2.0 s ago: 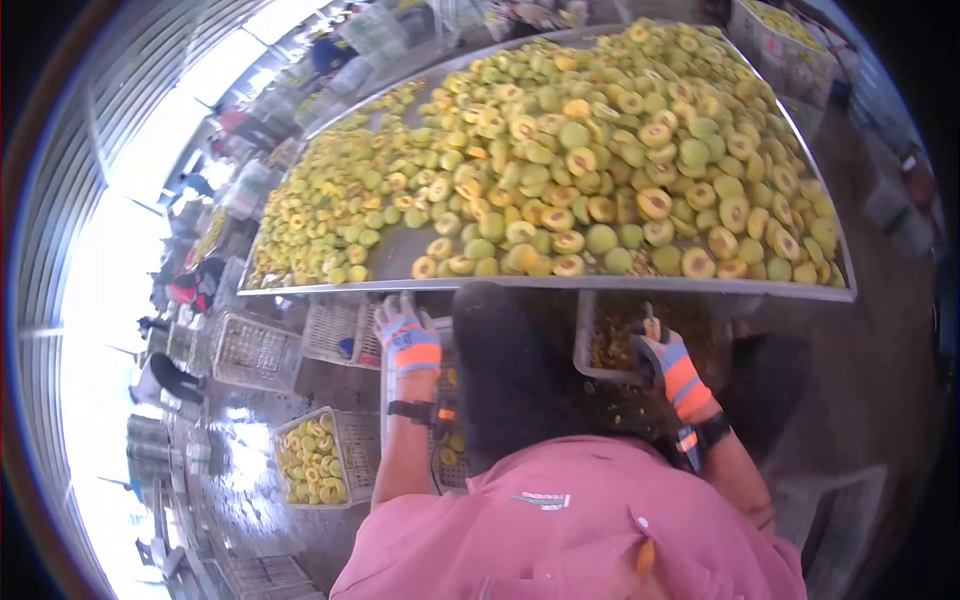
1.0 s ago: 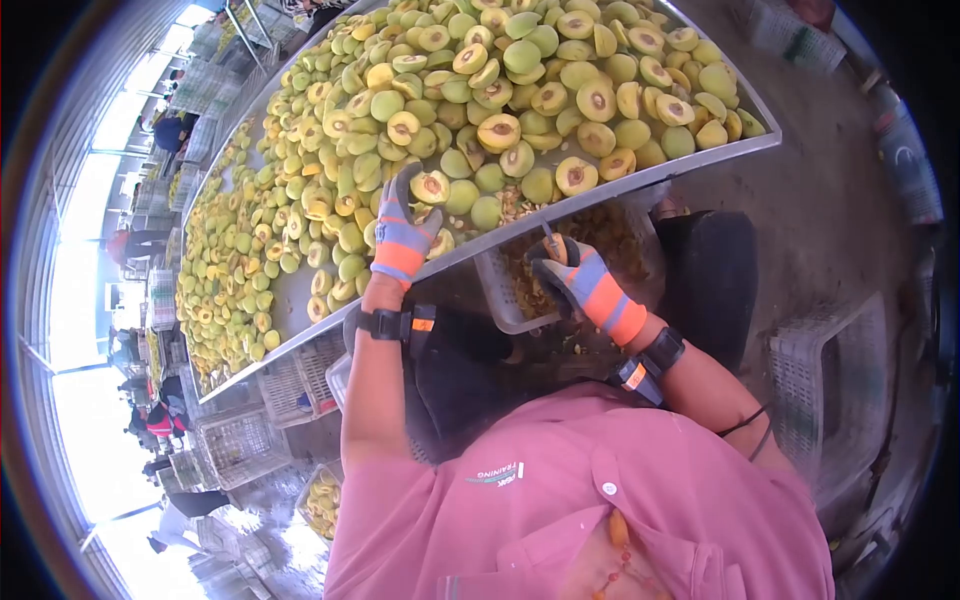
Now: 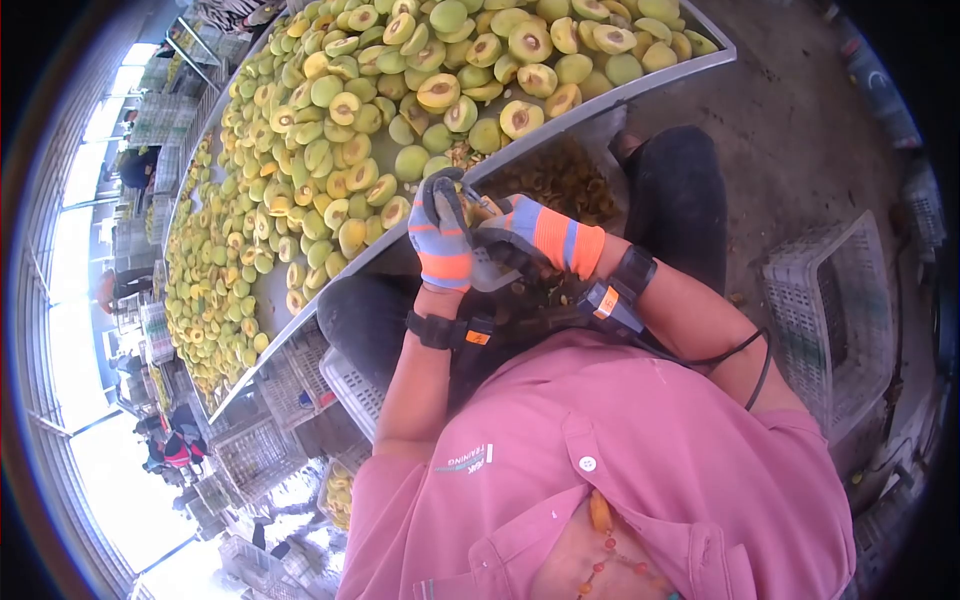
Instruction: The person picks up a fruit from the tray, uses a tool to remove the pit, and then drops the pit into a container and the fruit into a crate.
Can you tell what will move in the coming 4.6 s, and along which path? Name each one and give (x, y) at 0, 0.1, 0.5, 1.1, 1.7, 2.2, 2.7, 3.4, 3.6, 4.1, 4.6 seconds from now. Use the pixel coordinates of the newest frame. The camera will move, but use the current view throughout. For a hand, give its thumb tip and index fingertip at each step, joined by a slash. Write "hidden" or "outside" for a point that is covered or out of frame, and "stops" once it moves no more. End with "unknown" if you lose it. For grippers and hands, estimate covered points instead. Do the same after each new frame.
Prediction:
wooden-handled pitting tool: (483, 206) (487, 208) (493, 217) (505, 184) (484, 209) (491, 219) (494, 219) (498, 245) (484, 239) (491, 238) (499, 232)
left hand: (445, 188)/(452, 175) (454, 191)/(461, 175) (459, 199)/(463, 185) (443, 184)/(458, 168) (409, 190)/(441, 181) (461, 197)/(455, 188) (453, 199)/(454, 185) (478, 208)/(476, 209) (465, 194)/(470, 191) (471, 208)/(470, 198) (478, 194)/(477, 183)
right hand: (472, 238)/(488, 244) (475, 239)/(491, 245) (480, 246)/(479, 241) (490, 203)/(481, 207) (471, 238)/(471, 238) (474, 248)/(468, 243) (478, 244)/(474, 243) (499, 271)/(492, 270) (478, 268)/(473, 270) (479, 266)/(483, 271) (486, 267)/(479, 258)

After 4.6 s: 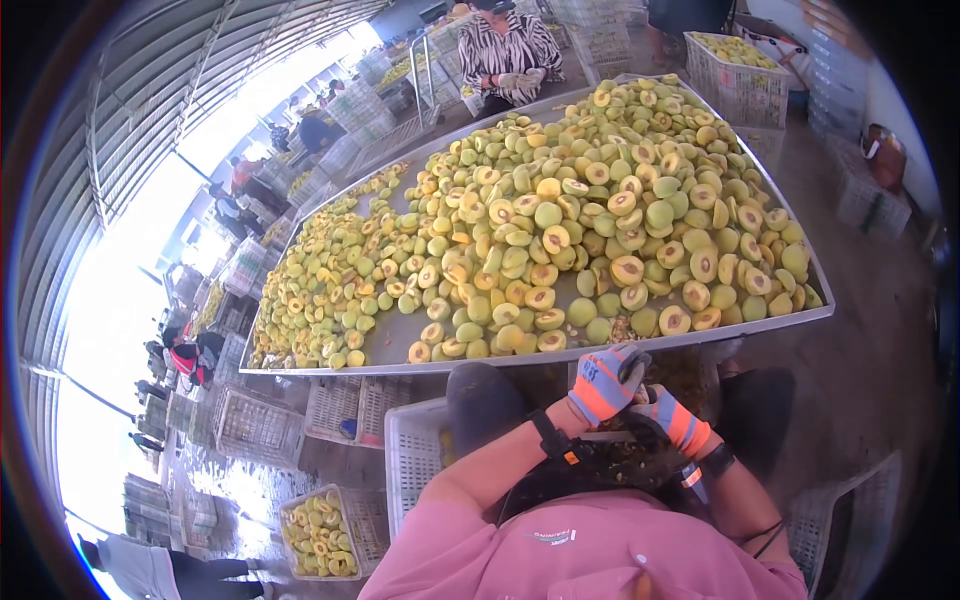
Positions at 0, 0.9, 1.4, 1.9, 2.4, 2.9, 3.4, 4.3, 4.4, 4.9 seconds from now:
yellow-green peach half: hidden hidden hidden hidden (634, 377) hidden hidden hidden (561, 353) (472, 380)
left hand: (640, 363)/(642, 356) (654, 373)/(657, 355) (648, 382)/(653, 363) (633, 391)/(642, 371) (639, 356)/(646, 362) (641, 383)/(646, 374) (648, 371)/(655, 373) (601, 347)/(607, 343) (544, 327)/(565, 328) (481, 370)/(473, 355)
right hand: (622, 414)/(617, 406) (633, 409)/(626, 411) (628, 415)/(621, 411) (624, 423)/(614, 415) (627, 428)/(623, 426) (627, 422)/(619, 416) (636, 424)/(623, 420) (622, 419)/(616, 416) (624, 413)/(626, 406) (611, 404)/(611, 403)

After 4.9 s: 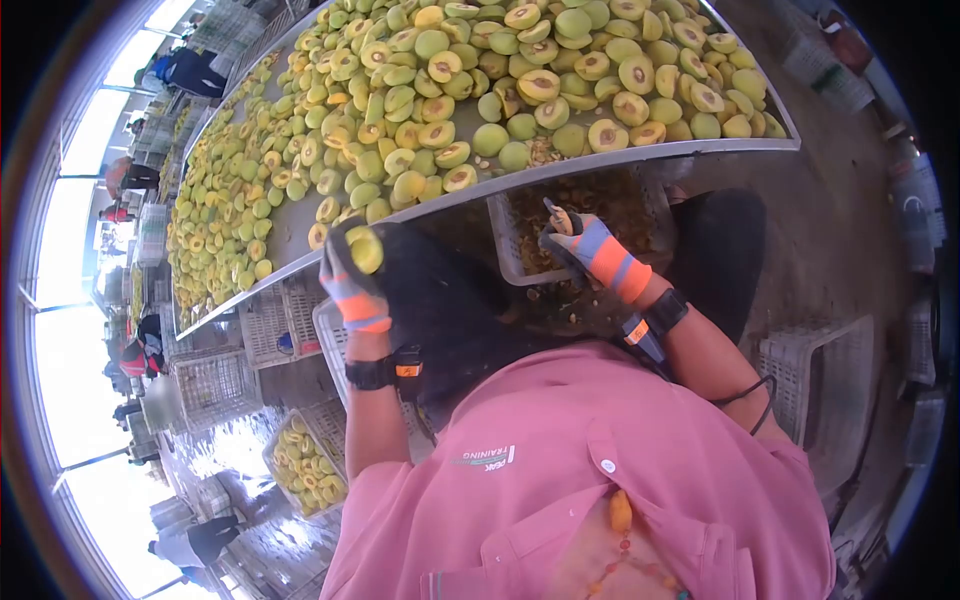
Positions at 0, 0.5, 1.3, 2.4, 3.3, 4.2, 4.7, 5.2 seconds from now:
wooden-handled pitting tool: (559, 219) (568, 207) (602, 181) (578, 181) (581, 205) (582, 230) (586, 232) (584, 246)
yellow-green peach half: (451, 154) (451, 154) (575, 178) (562, 198) hidden (551, 203) (560, 206) (560, 218)
left hand: (371, 233)/(357, 218) (415, 173)/(397, 158) (573, 204)/(568, 159) (566, 181)/(556, 165) (557, 171)/(565, 169) (570, 200)/(574, 194) (577, 198)/(578, 189) (584, 216)/(587, 215)
right hand: (546, 240)/(546, 239) (554, 226)/(557, 233) (591, 181)/(575, 206) (564, 193)/(570, 178) (564, 227)/(566, 240) (559, 250)/(556, 248) (559, 252)/(556, 252) (565, 283)/(545, 278)

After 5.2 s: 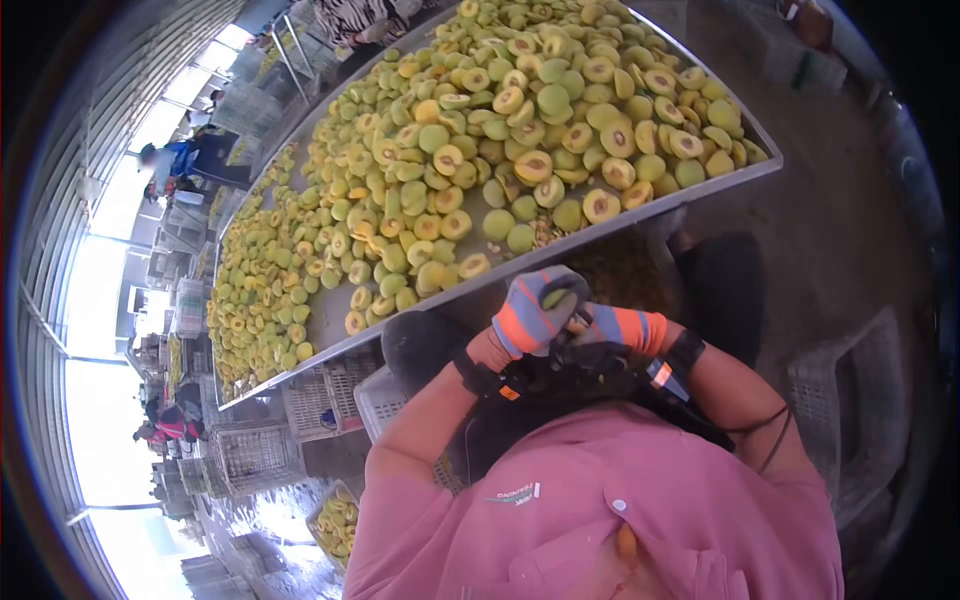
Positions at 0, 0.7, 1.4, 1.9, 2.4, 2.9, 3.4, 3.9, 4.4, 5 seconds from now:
wooden-handled pitting tool: (579, 319) (563, 295) (569, 281) (570, 278) (554, 285) (556, 290) (555, 282) (561, 276) (548, 304) (556, 319)
yellow-green peach half: (555, 298) (490, 295) hidden hidden hidden hidden hidden hidden hidden hidden
yellow-green peach half: (474, 265) hidden hidden hidden (504, 282) (530, 286) (519, 296) (509, 306) (523, 294) hidden
left hand: (577, 292)/(581, 290) (502, 288)/(481, 268) (483, 260)/(464, 244) (479, 247)/(452, 232) (482, 264)/(502, 256) (526, 277)/(529, 260) (510, 298)/(516, 288) (485, 286)/(503, 282) (517, 287)/(522, 273) (531, 297)/(532, 286)
right hand: (565, 355)/(548, 352) (549, 314)/(546, 322) (562, 277)/(551, 293) (552, 283)/(549, 295) (544, 305)/(538, 299) (540, 312)/(538, 311) (553, 315)/(535, 298) (548, 298)/(543, 293) (548, 349)/(548, 352) (541, 342)/(538, 335)

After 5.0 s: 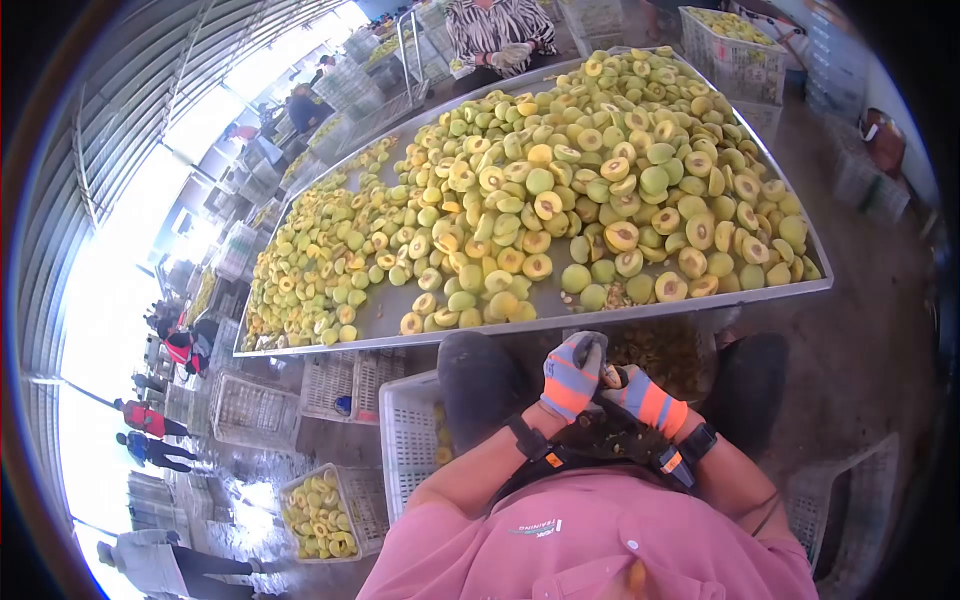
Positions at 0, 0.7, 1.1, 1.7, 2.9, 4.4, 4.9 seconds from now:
wooden-handled pitting tool: (610, 375) (615, 369) (617, 384) (609, 388) (637, 358) (620, 350) (616, 361)
left hand: (597, 349)/(600, 340) (605, 333)/(605, 333) (616, 361)/(624, 355) (616, 351)/(624, 364) (509, 328)/(511, 325) (606, 325)/(615, 314) (600, 330)/(609, 332)
right hand: (592, 392)/(590, 385) (600, 395)/(597, 389) (609, 409)/(600, 414) (609, 409)/(603, 417) (616, 365)/(610, 367) (606, 368)/(606, 379) (604, 381)/(606, 387)

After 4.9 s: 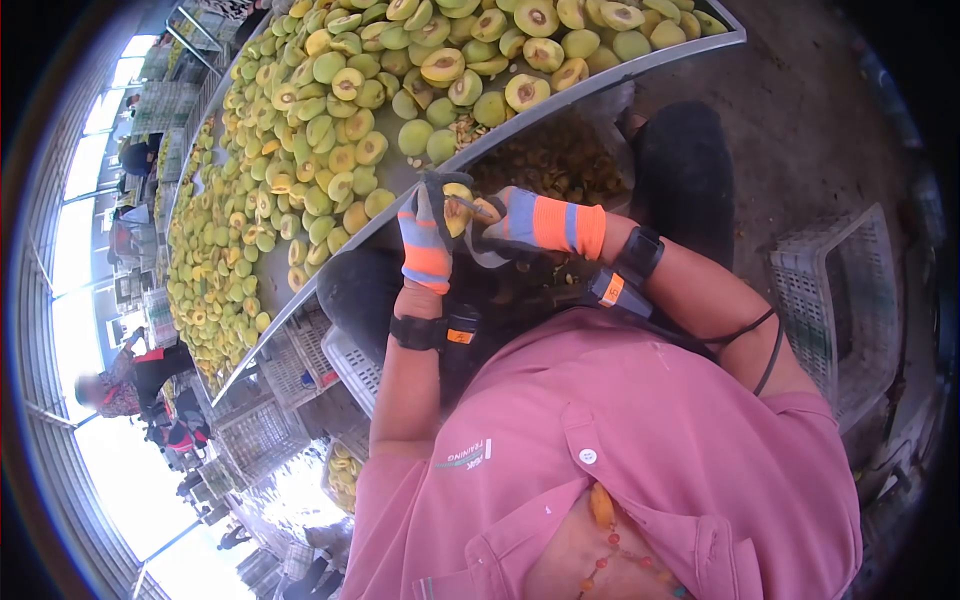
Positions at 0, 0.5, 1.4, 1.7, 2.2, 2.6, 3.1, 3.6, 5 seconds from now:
wooden-handled pitting tool: (483, 210) (491, 172) (484, 201) (487, 212) (492, 232) (493, 234) (513, 181) (502, 194) (493, 172)
yellow peach half: (456, 208) (455, 176) (461, 194) (469, 193) (479, 216) (475, 209) (326, 287) hidden hidden
green-skinned peach half: (415, 138) (415, 138) (415, 138) (415, 138) (415, 138) (415, 138) (415, 138) (415, 138) (467, 172)
left hand: (443, 186)/(460, 181) (439, 177)/(439, 152) (428, 174)/(451, 167) (455, 188)/(464, 173) (465, 194)/(484, 193) (451, 187)/(486, 185) (313, 275)/(303, 266) (415, 144)/(393, 116) (431, 151)/(456, 147)
right hand: (478, 242)/(490, 245) (468, 194)/(468, 200) (475, 234)/(482, 229) (496, 258)/(490, 253) (504, 267)/(498, 273) (506, 254)/(506, 272) (491, 198)/(494, 208) (495, 208)/(494, 197) (498, 196)/(509, 179)

